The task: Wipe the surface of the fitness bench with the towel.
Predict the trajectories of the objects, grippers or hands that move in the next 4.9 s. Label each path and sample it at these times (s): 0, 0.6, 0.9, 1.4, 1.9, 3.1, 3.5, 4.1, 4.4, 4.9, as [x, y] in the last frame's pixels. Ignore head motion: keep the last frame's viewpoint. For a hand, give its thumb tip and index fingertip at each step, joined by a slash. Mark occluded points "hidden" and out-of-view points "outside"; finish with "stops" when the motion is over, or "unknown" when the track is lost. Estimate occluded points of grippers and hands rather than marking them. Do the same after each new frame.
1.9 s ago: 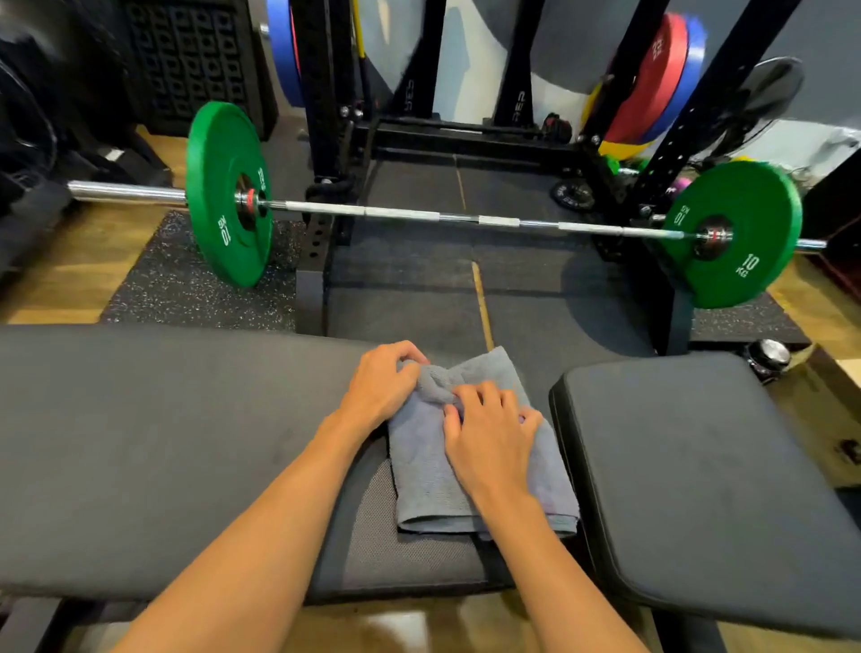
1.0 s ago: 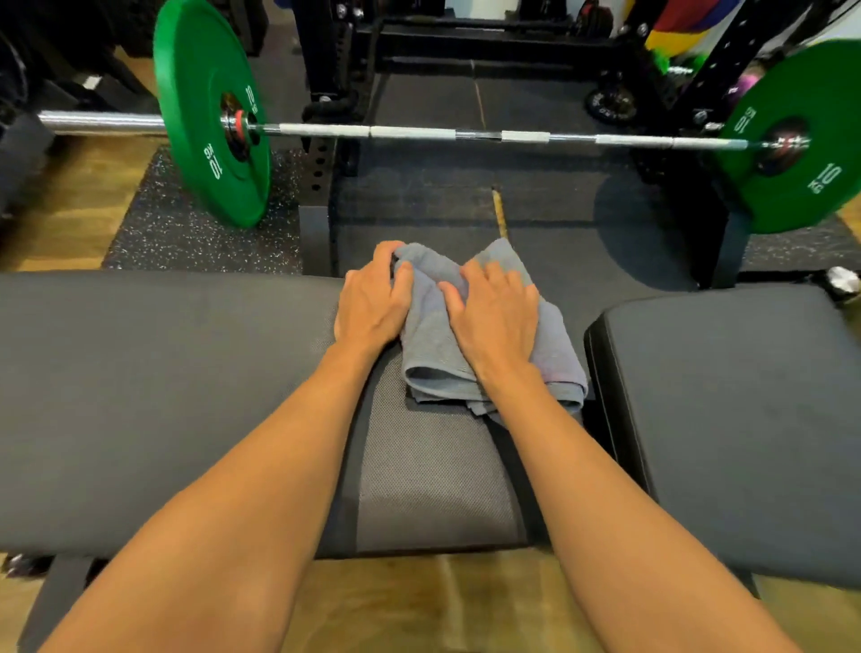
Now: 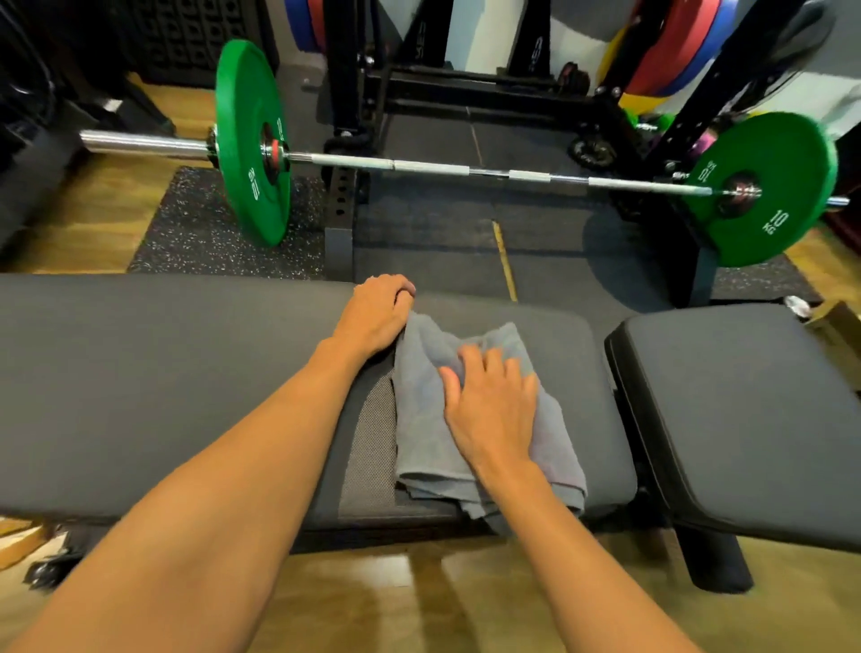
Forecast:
gray towel: [482, 420] [429, 337] [397, 471] [368, 318] [305, 350] [154, 392] [86, 304] outside outside outside
left hand: [400, 292]/[413, 295] [346, 277]/[354, 274] [334, 274]/[344, 291] [273, 265]/[275, 247] [213, 254]/[235, 258] [35, 268]/[75, 264] outside outside outside outside
right hand: [446, 371]/[463, 369] [404, 287]/[421, 287] [368, 411]/[385, 416] [335, 272]/[353, 273] [277, 296]/[296, 302] [108, 343]/[138, 341] [27, 252]/[63, 255] outside outside outside

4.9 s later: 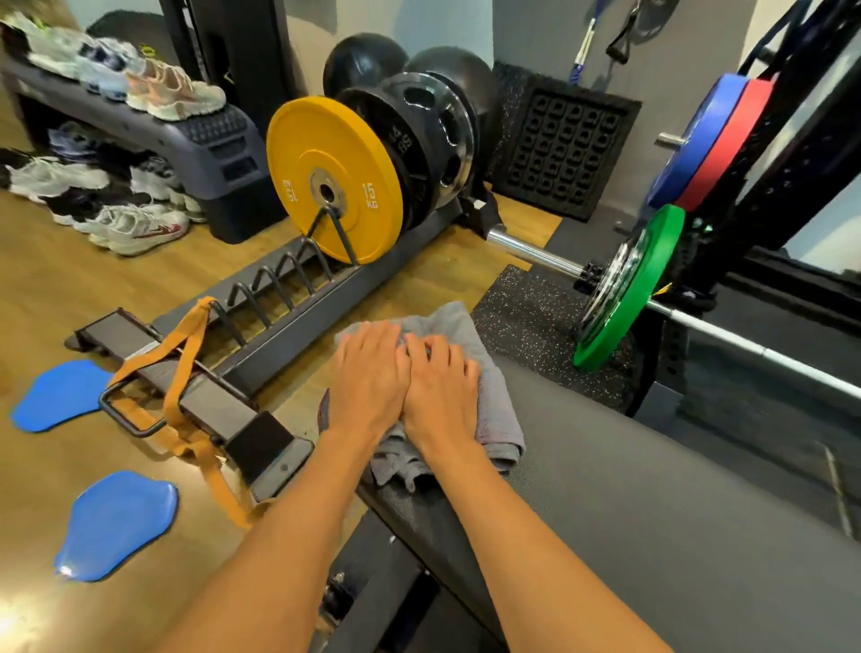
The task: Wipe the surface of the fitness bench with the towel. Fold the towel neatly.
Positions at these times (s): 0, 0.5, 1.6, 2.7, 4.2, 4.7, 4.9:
gray towel: [428, 393] [511, 479] [625, 344] [772, 242] [833, 145] [650, 459] [652, 520]
left hand: [397, 339]/[402, 341] [457, 393]/[404, 372] [681, 231]/[683, 237] [648, 107]/[672, 84] outside [551, 487]/[552, 474] [557, 581]/[569, 560]
right hand: [406, 354]/[409, 340] [524, 412]/[520, 408] [856, 319]/[724, 319] outside outside [762, 579]/[835, 562] outside

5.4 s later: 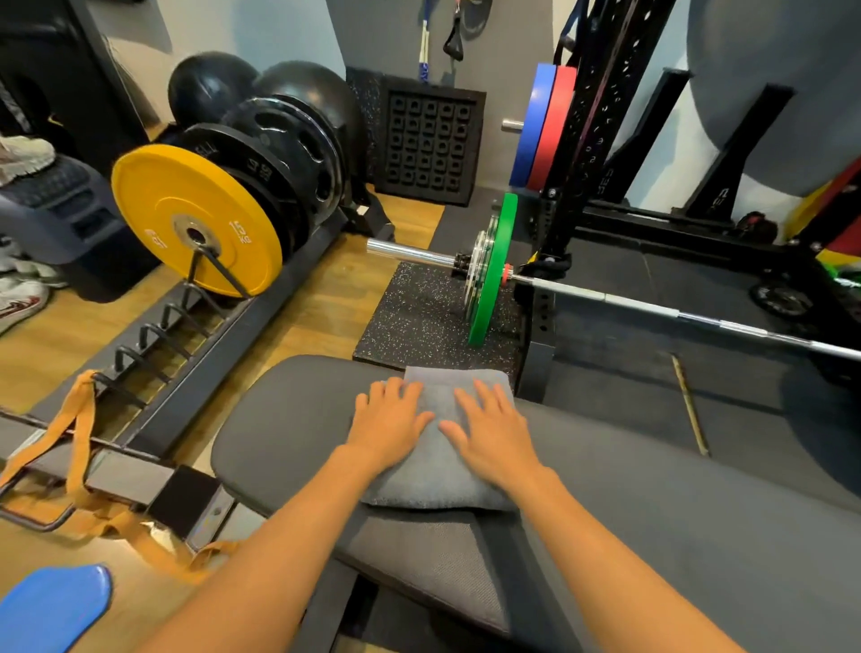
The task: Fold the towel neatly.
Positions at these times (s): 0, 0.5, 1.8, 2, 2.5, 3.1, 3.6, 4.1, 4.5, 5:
gray towel: [439, 442] [394, 443] [653, 481] [798, 537] outside [563, 534] [301, 412] [395, 430] [704, 528] outside
left hand: [430, 412]/[415, 387] [355, 408]/[367, 382] [647, 440]/[629, 424] [795, 492]/[765, 469] outside [538, 480]/[535, 446] [272, 379]/[275, 380] [384, 394]/[369, 380] [704, 491]/[672, 459] outside/[853, 520]
right hand: [446, 420]/[461, 387] [376, 423]/[402, 394] [656, 442]/[649, 432] [808, 500]/[794, 485] outside [546, 496]/[555, 476] [281, 382]/[292, 371] [388, 397]/[395, 391] [703, 491]/[699, 473] outside

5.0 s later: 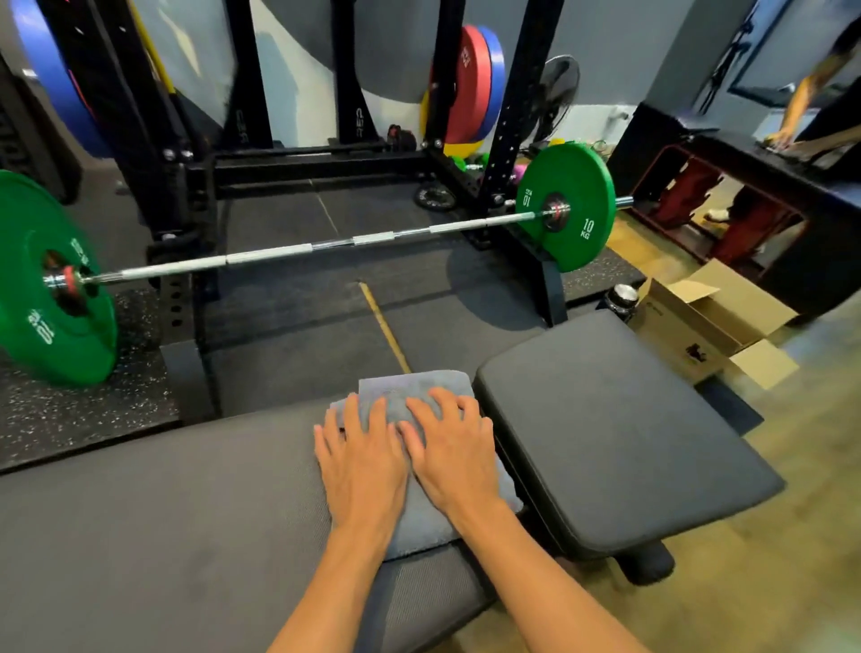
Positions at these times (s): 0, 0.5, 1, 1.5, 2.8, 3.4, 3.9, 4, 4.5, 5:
gray towel: [420, 463] [419, 461] [579, 409] [566, 380] [698, 427] [562, 435] [564, 365] [603, 359] [654, 410] [661, 406]
left hand: [391, 427]/[377, 399] [395, 430]/[401, 406] [536, 363]/[510, 324] [520, 346]/[512, 345] [672, 390]/[647, 373] [526, 391]/[512, 369] [530, 331]/[518, 344] [572, 327]/[558, 335] [620, 371]/[587, 356] [636, 367]/[603, 364]
right hand: [408, 424]/[416, 413] [409, 417]/[410, 415] [557, 356]/[546, 348] [527, 347]/[527, 358] [677, 386]/[669, 369] [533, 389]/[531, 378] [538, 326]/[534, 325] [580, 322]/[575, 318] [637, 375]/[648, 358] [693, 381]/[732, 378]

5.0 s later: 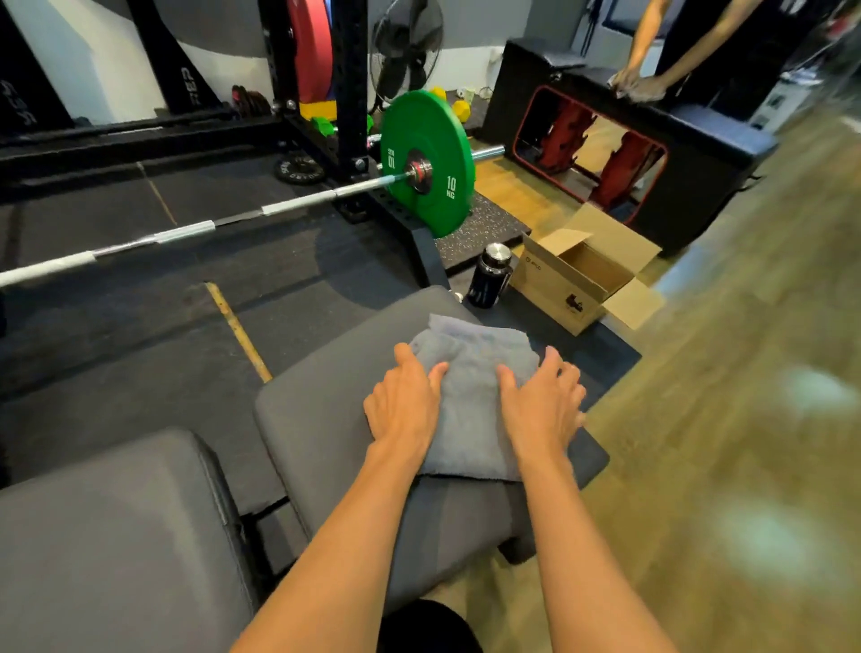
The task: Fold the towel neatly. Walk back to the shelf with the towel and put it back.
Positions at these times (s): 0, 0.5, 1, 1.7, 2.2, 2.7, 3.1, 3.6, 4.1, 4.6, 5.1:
gray towel: [474, 401] [712, 203] outside outside outside outside outside outside outside outside outside
left hand: [440, 360]/[408, 361] [657, 48]/[605, 91] outside outside outside outside outside outside outside outside outside
right hand: [505, 366]/[549, 352] [812, 154]/[793, 215] unknown

